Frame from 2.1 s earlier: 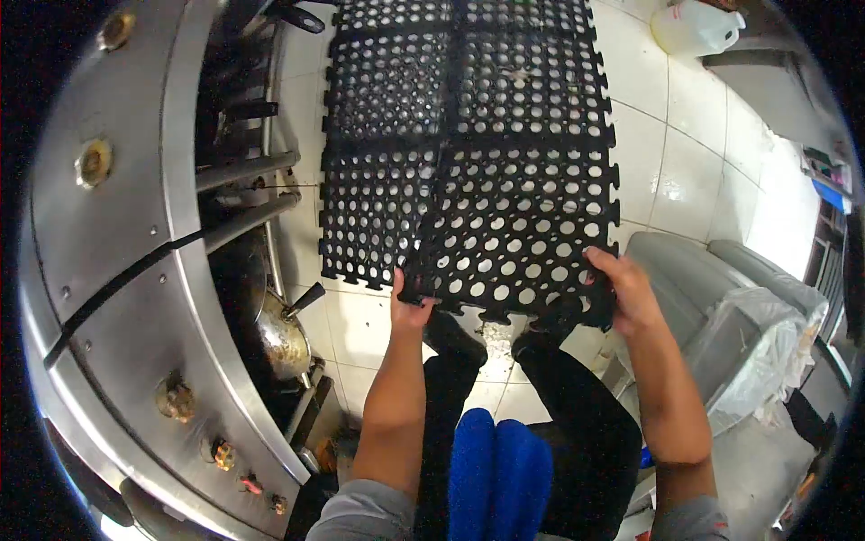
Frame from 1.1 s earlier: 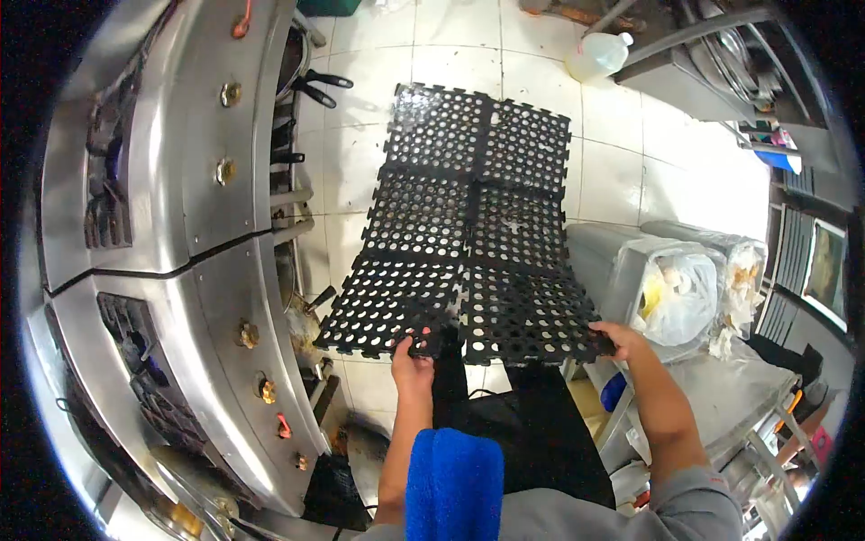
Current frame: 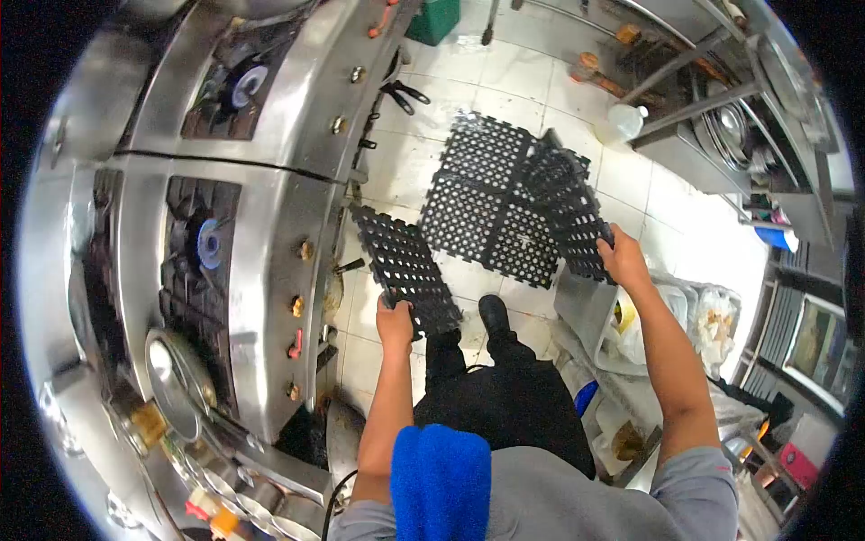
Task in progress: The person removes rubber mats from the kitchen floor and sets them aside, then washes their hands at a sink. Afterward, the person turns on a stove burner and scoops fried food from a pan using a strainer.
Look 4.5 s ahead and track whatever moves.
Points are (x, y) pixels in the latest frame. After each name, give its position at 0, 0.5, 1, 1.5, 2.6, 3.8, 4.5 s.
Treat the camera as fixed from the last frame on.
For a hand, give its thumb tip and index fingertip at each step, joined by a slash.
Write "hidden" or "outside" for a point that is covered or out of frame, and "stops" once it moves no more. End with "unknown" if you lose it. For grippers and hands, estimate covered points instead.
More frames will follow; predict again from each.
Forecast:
black perforated rubber mat tile: (406, 270) (421, 271) (429, 270) (401, 320) (414, 432) (345, 443) (299, 449)
black perforated rubber mat tile: (568, 206) (509, 240) (472, 245) (461, 277) (404, 451) (353, 465) (311, 461)
left hand: (403, 303)/(397, 291) (414, 307)/(404, 293) (428, 300)/(419, 292) (367, 364)/(380, 354) (413, 479)/(420, 470) (397, 533)/(391, 522) (461, 450)/(464, 441)
right hand: (601, 243)/(607, 235) (535, 253)/(541, 247) (501, 269)/(509, 255) (563, 261)/(558, 267) (402, 434)/(408, 398) (343, 457)/(348, 457) (294, 455)/(293, 451)

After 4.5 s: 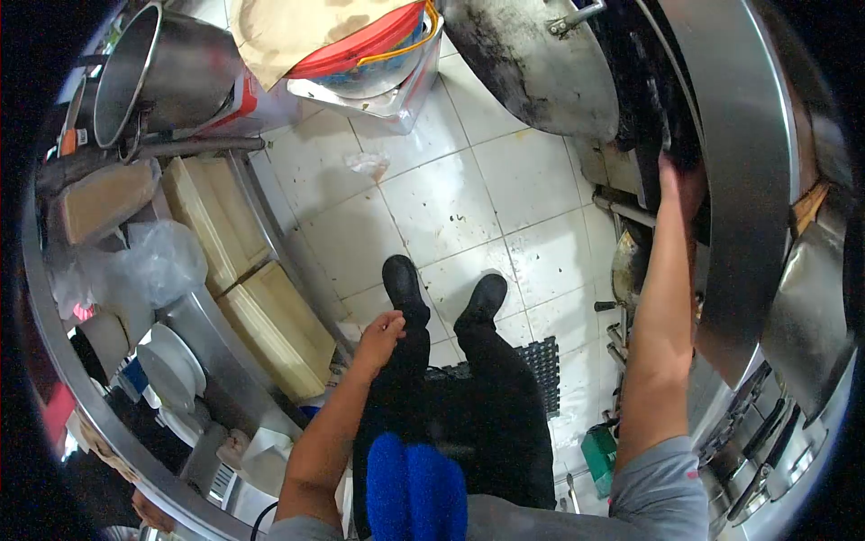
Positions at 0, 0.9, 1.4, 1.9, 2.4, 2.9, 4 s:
black perforated rubber mat tile: (453, 373) (453, 373) (453, 373) (453, 373) (453, 373) (453, 373) (542, 365)
black perforated rubber mat tile: (538, 365) (538, 365) (538, 365) (538, 365) (538, 365) (538, 365) (521, 376)
black perforated rubber mat tile: (489, 447) (489, 447) (489, 447) (489, 447) (489, 447) (484, 439) (541, 528)
black perforated rubber mat tile: (478, 435) (478, 435) (478, 435) (478, 435) (478, 435) (478, 435) (504, 476)
left hand: (402, 320)/(403, 317) (465, 353)/(451, 343) (607, 449)/(601, 437) (541, 447)/(537, 438) (524, 388)/(520, 380) (524, 387)/(521, 380) (549, 404)/(544, 405)
right hand: (702, 144)/(692, 130) (562, 468)/(555, 472) (515, 516)/(513, 510) (482, 444)/(479, 433) (455, 379)/(454, 368) (443, 376)/(449, 369) (493, 492)/(495, 489)

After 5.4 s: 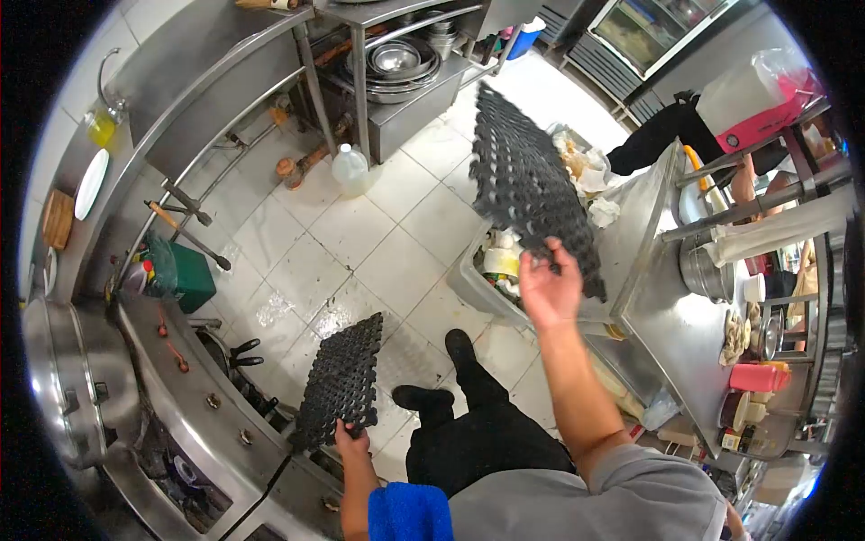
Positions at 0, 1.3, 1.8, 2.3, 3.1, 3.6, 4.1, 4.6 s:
black perforated rubber mat tile: (333, 403) (380, 436) (357, 414) (347, 393) (354, 386) (330, 442) (359, 406) (376, 432)
black perforated rubber mat tile: (351, 348) (366, 304) (361, 287) (380, 257) (394, 274) (393, 277) (370, 393) (384, 412)
black perforated rubber mat tile: (543, 223) (504, 274) stops
black perforated rubber mat tile: (507, 142) (543, 197) stops
left hand: (338, 418)/(340, 421) (391, 489)/(393, 480) (367, 473)/(366, 462) (332, 478)/(321, 441) (364, 413)/(356, 417) (345, 465)/(340, 459) (367, 422)/(364, 425) (373, 447)/(371, 442)
right hand: (561, 249)/(556, 244) (394, 328)/(386, 327) (375, 294)/(366, 302) (382, 286)/(372, 292) (393, 292)/(381, 304) (406, 257)/(396, 266) (371, 412)/(365, 401) (391, 427)/(380, 419)

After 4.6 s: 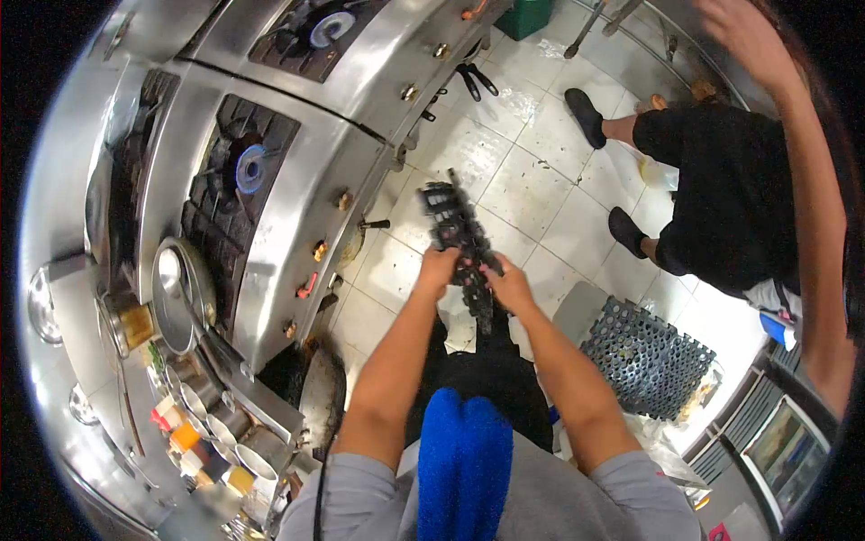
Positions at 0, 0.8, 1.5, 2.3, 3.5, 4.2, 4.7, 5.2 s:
black perforated rubber mat tile: (453, 243) (363, 324) (357, 323) (386, 454) (286, 398) (285, 399) hidden hidden
black perforated rubber mat tile: (469, 246) (390, 300) (360, 313) (384, 451) (290, 398) (288, 399) hidden hidden
left hand: (455, 249)/(457, 245) (303, 333)/(326, 335) (330, 379)/(339, 362) (404, 479)/(404, 467) (436, 419)/(441, 412) (468, 424)/(472, 418) (587, 373)/(595, 363) (603, 322)/(603, 311)
right hand: (488, 269)/(491, 253) (485, 282)/(489, 254) (387, 266)/(380, 233) (375, 424)/(383, 410) (279, 376)/(285, 373) (343, 352)/(353, 349) (427, 430)/(431, 421) (533, 392)/(532, 378)

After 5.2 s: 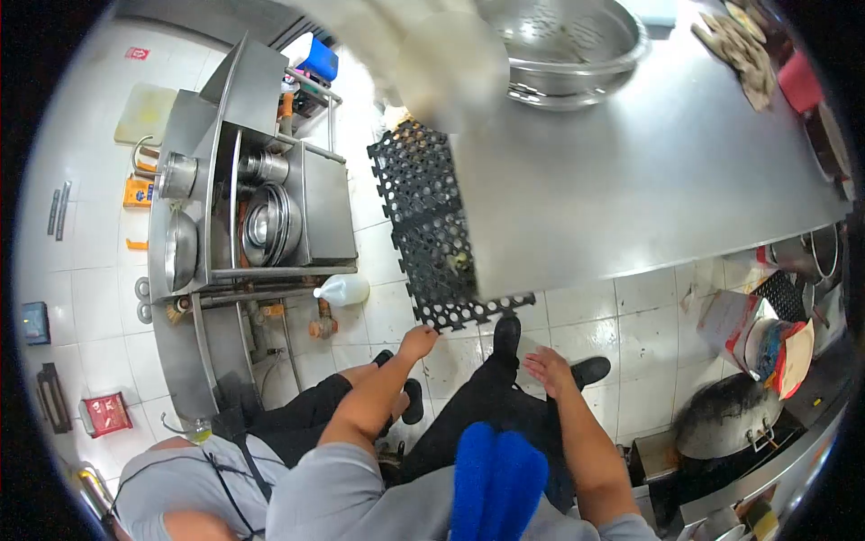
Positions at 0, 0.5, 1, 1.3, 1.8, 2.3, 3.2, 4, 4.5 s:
black perforated rubber mat tile: (449, 270) (461, 264) (452, 268) (454, 275) (498, 324) (685, 411) (664, 456) (687, 418) (688, 431)
black perforated rubber mat tile: (416, 173) (416, 173) (415, 173) (409, 169) (375, 194) (458, 344) (684, 329) (724, 287) (714, 306)
left hand: (439, 338)/(436, 338) (391, 258)/(387, 256) (372, 194)/(381, 201) (379, 195)/(383, 194) (344, 245)/(347, 232) (383, 360)/(391, 336) (654, 342)/(653, 325) (702, 299)/(706, 290) (690, 315)/(695, 307)
right hand: (542, 349)/(536, 349) (468, 311)/(459, 316) (479, 310)/(462, 317) (470, 320)/(467, 315) (544, 376)/(535, 375) (680, 426)/(681, 424) (664, 473)/(666, 473) (688, 425)/(685, 430) (688, 439)/(686, 443)

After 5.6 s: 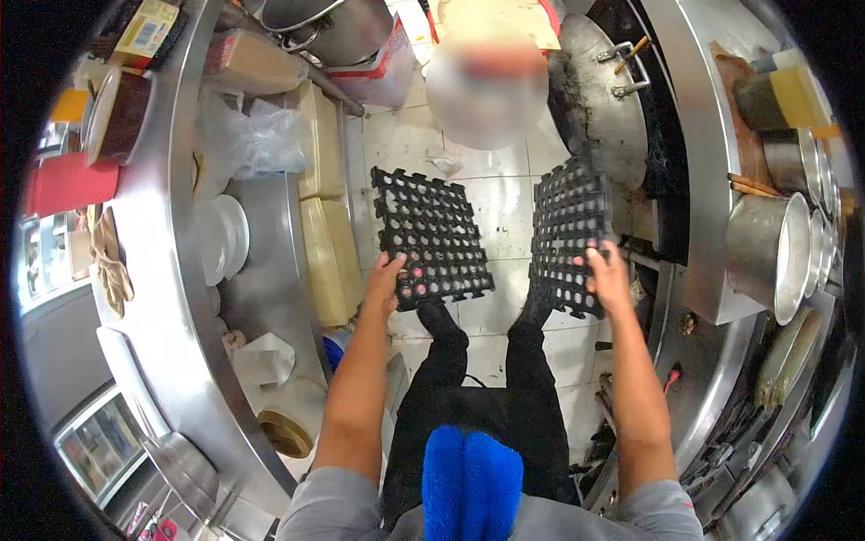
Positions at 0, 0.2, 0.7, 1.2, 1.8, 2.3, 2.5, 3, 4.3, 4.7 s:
black perforated rubber mat tile: (570, 237) (558, 240) (507, 277) (515, 276) (618, 226) (671, 158) (674, 144) (657, 143) hidden hidden
black perforated rubber mat tile: (432, 237) (420, 249) (493, 278) (511, 273) (621, 228) (675, 158) (678, 144) (661, 143) hidden hidden
left hand: (406, 260)/(406, 253) (380, 267)/(384, 261) (409, 292)/(428, 287) (458, 289)/(463, 274) (543, 120)/(542, 125) (423, 299)/(423, 299) (431, 314)/(429, 312) (445, 331)/(442, 328) (509, 306)/(500, 282) (568, 304)/(560, 284)
right hand: (592, 252)/(595, 244) (618, 262)/(614, 257) (588, 294)/(593, 296) (578, 310)/(574, 310) (647, 290)/(638, 280) (704, 209)/(690, 199) (706, 181)/(691, 175) (668, 188)/(652, 187) (626, 440)/(618, 434) (578, 472)/(572, 469)

